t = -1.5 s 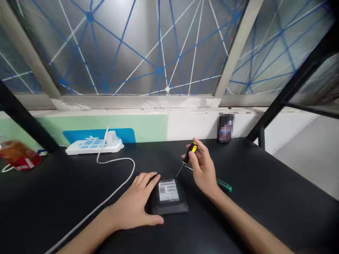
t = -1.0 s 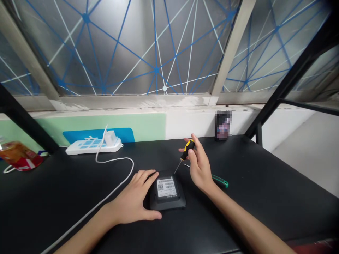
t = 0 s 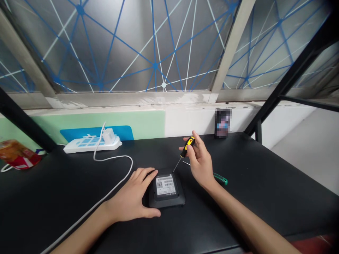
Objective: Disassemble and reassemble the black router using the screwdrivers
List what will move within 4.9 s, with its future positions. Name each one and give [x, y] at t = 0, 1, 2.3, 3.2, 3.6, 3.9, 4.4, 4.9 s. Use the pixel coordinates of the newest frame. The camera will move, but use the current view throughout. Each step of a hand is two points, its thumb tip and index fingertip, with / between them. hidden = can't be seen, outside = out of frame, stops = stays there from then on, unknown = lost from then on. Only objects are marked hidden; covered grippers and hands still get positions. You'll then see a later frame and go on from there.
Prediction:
yellow and black screwdriver: [184, 152] [181, 166] [186, 169] stops
right hand: [189, 147]/[191, 131] [182, 154]/[182, 141] [189, 155]/[188, 147] [190, 156]/[186, 145] [191, 155]/[187, 142] [187, 155]/[186, 147] [186, 155]/[187, 147] [187, 156]/[186, 143]

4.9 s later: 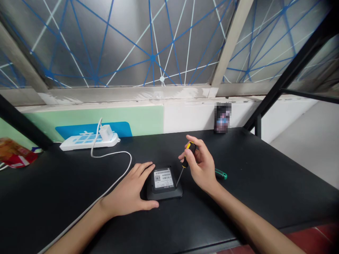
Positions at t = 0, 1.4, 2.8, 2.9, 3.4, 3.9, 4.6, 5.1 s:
yellow and black screwdriver: [185, 163] [179, 161] [169, 165] stops
right hand: [187, 151]/[186, 138] [185, 150]/[188, 138] [180, 159]/[177, 142] [179, 159]/[177, 141] [181, 158]/[179, 140] [179, 159]/[173, 147] [181, 157]/[178, 140] [178, 159]/[174, 147]

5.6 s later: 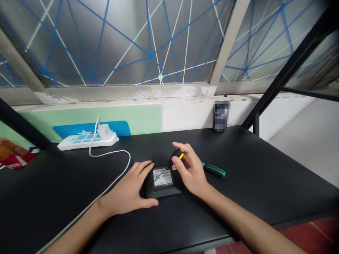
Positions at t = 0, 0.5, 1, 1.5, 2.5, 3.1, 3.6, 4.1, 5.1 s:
yellow and black screwdriver: [169, 164] [170, 163] [185, 148] stops
right hand: [174, 158]/[171, 144] [174, 157]/[181, 137] [187, 142]/[193, 129] [186, 142]/[191, 131] [188, 142]/[192, 133] [190, 140]/[192, 131] [189, 142]/[193, 131] [186, 142]/[192, 132] [189, 141]/[192, 131]

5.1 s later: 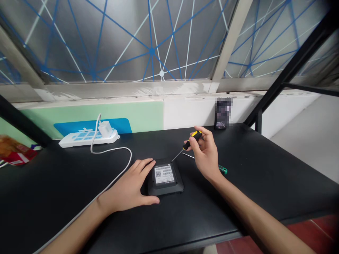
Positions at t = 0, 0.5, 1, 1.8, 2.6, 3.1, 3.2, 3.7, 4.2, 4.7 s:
yellow and black screwdriver: [186, 146] [186, 146] [186, 146] [184, 155] stops
right hand: [191, 138]/[194, 128] [189, 139]/[193, 128] [189, 139]/[194, 127] [184, 144]/[188, 131] [190, 143]/[190, 134] [193, 142]/[191, 133] [195, 142]/[191, 133] [193, 141]/[190, 131] [187, 143]/[187, 133] [188, 144]/[187, 134]

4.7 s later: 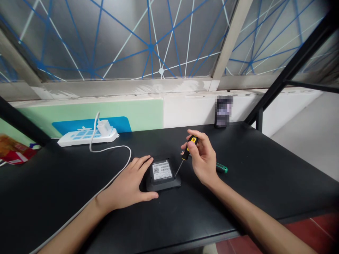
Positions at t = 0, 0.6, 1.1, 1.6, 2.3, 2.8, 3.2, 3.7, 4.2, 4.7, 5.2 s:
yellow and black screwdriver: [186, 155] [185, 155] [184, 154] [185, 155] [173, 157] stops
right hand: [188, 142]/[187, 132] [186, 143]/[186, 132] [188, 143]/[187, 128] [188, 144]/[189, 130] [177, 148]/[182, 140] [175, 151]/[181, 141] [179, 151]/[179, 139] [178, 151]/[177, 137] [176, 152]/[176, 140] [175, 152]/[176, 140] [182, 150]/[178, 139]

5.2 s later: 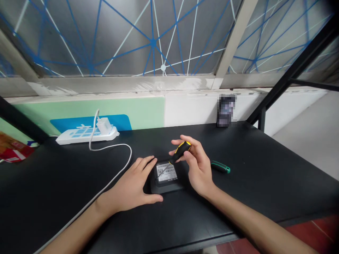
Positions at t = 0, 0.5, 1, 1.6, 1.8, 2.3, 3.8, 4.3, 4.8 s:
yellow and black screwdriver: [174, 158] [174, 158] [174, 158] [174, 158] [173, 157] [195, 148] [189, 166] stops
green and black screwdriver: [213, 163] [213, 163] [213, 163] [213, 163] [213, 163] [213, 163] [210, 155] [204, 131] [192, 140]
right hand: [185, 150]/[181, 138] [181, 150]/[181, 136] [177, 152]/[179, 138] [178, 151]/[179, 136] [176, 152]/[179, 135] [188, 139]/[187, 128] [217, 162]/[218, 157] [218, 125]/[216, 122] [203, 129]/[204, 122]

